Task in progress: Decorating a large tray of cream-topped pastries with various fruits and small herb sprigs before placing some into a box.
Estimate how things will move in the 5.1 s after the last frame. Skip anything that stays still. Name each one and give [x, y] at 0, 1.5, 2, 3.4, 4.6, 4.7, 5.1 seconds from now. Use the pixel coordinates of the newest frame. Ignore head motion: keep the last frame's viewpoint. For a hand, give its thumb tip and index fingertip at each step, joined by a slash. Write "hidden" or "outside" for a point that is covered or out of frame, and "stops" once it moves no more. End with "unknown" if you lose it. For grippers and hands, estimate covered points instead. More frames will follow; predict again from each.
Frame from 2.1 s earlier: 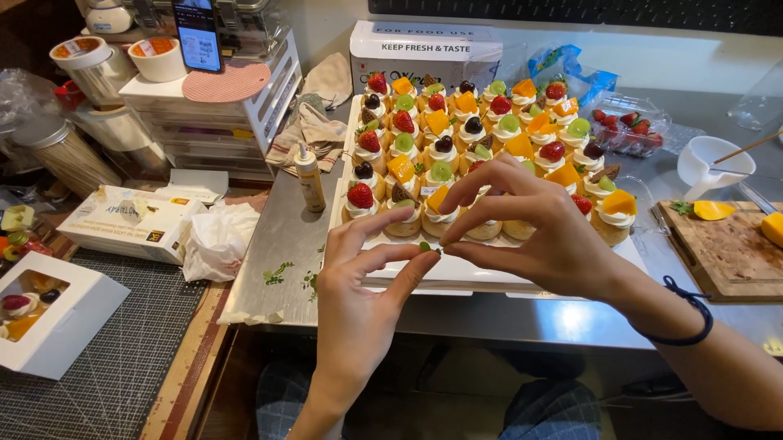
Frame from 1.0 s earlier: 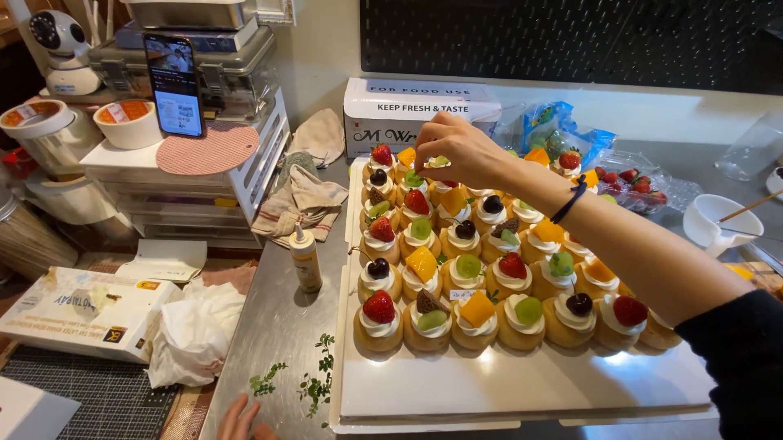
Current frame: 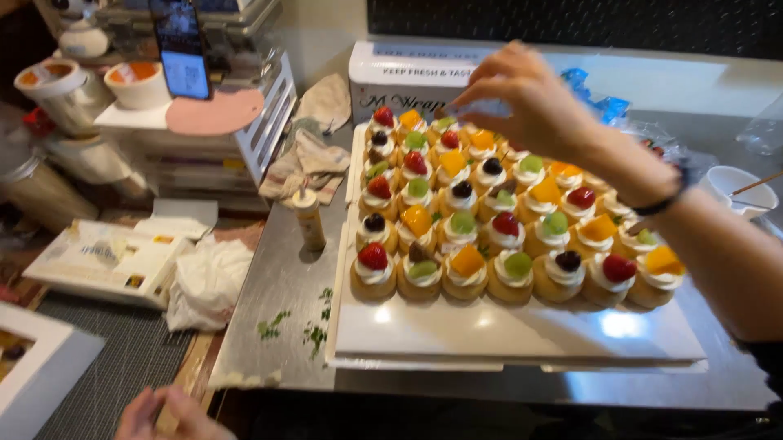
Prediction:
small green herb sprig: hidden hidden [276, 321] outside [498, 223] [468, 181] [431, 181]
right hand: [465, 121]/[460, 110] [382, 428]/[371, 422] [362, 422]/[352, 418] [488, 417]/[472, 397] [501, 227]/[503, 220] [471, 186]/[473, 182] [429, 182]/[435, 176]

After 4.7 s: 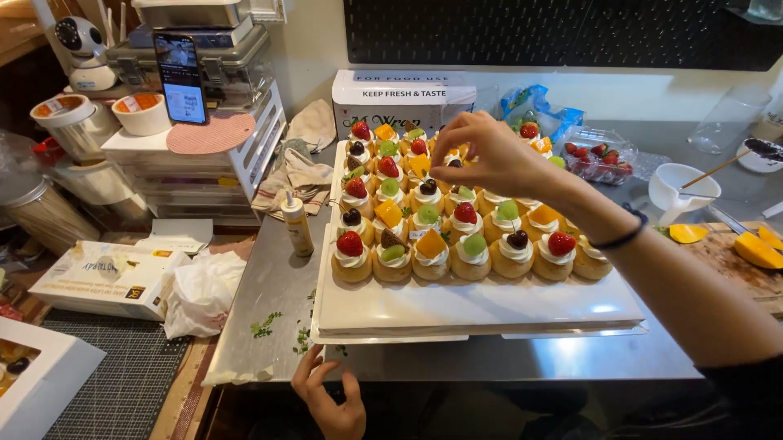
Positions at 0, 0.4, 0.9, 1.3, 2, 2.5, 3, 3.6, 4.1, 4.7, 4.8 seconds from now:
small green herb sprig: [431, 176] [404, 182] [406, 189] [405, 191] hidden hidden hidden hidden hidden hidden hidden
small green herb sprig: hidden hidden hidden hidden hidden [299, 344] [266, 336] [483, 299] [492, 298] [506, 151] [501, 155]
left hand: [343, 372]/[335, 363] [354, 374]/[350, 364] [357, 375]/[353, 369] [362, 380]/[359, 379] [282, 346]/[276, 335] [297, 353]/[292, 355] [265, 348]/[266, 342] [461, 308]/[459, 298] [486, 316]/[475, 303] [350, 390]/[349, 345] [348, 377]/[344, 336]
right hand: [432, 179]/[435, 177] [402, 183]/[407, 178] [402, 188]/[410, 184] [400, 192]/[407, 188] outside [357, 416]/[354, 431] [376, 430]/[369, 438] [516, 295]/[488, 286] [498, 299]/[499, 295] [513, 149]/[513, 146] [507, 155]/[507, 151]

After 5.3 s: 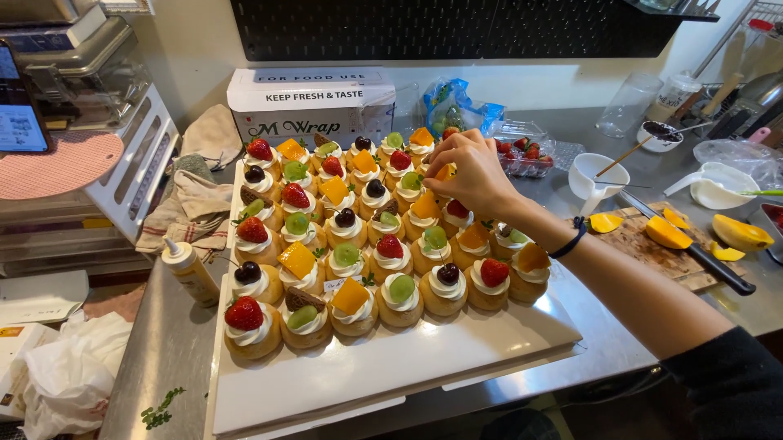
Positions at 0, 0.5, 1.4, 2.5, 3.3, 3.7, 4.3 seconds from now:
left hand: [257, 419]/[242, 391] [229, 397]/[212, 384] outside outside outside outside outside
right hand: [426, 183]/[428, 180] [431, 174]/[433, 169] [329, 431]/[336, 412] [290, 407]/[305, 378] [255, 410]/[285, 365] [315, 417]/[326, 378] outside

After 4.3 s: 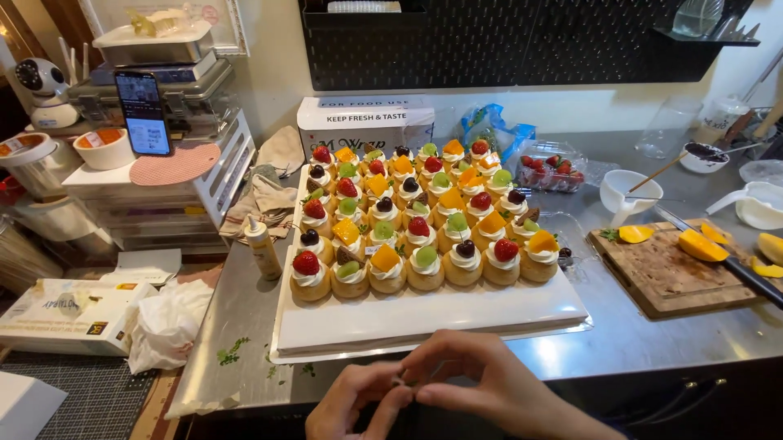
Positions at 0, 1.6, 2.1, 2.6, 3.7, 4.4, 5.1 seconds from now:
small green herb sprig: [403, 383] [444, 145] [447, 149] hidden hidden hidden hidden
right hand: [417, 394]/[407, 369] [444, 144]/[445, 142] [456, 118]/[454, 118] [589, 292]/[576, 289] [330, 323]/[339, 315] [294, 334]/[315, 330] [297, 336]/[323, 324]

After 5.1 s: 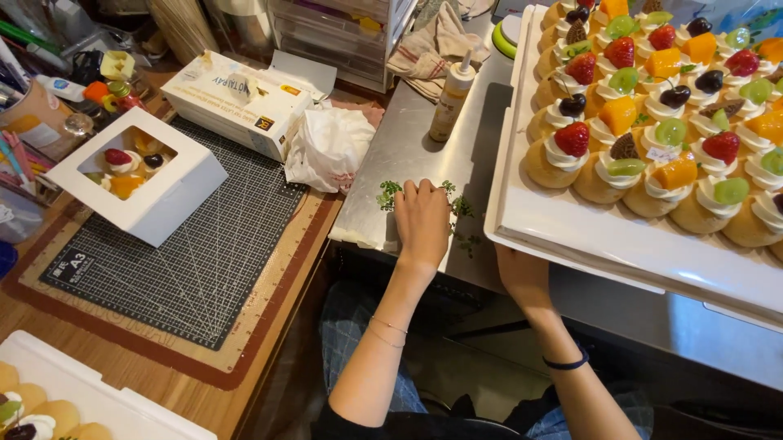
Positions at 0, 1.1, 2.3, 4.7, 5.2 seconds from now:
small green herb sprig: hidden [447, 254] [758, 383] [779, 88] hidden
left hand: [448, 210]/[440, 209] [447, 270]/[442, 250] [740, 381]/[701, 347] unknown
right hand: [483, 217]/[505, 214] [450, 255]/[444, 255] outside/[757, 384] [781, 93]/outside outside

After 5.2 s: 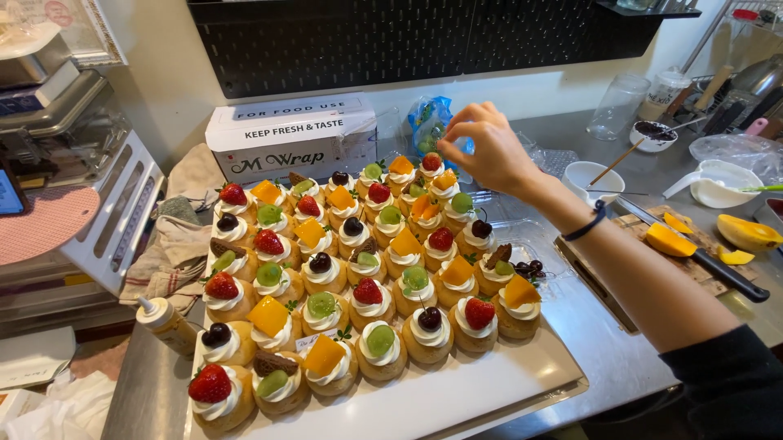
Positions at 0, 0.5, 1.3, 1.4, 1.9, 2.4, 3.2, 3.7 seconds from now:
right hand: [440, 147]/[447, 151] outside [311, 437]/[322, 435] [308, 438]/[320, 436] [318, 436]/outside outside outside outside

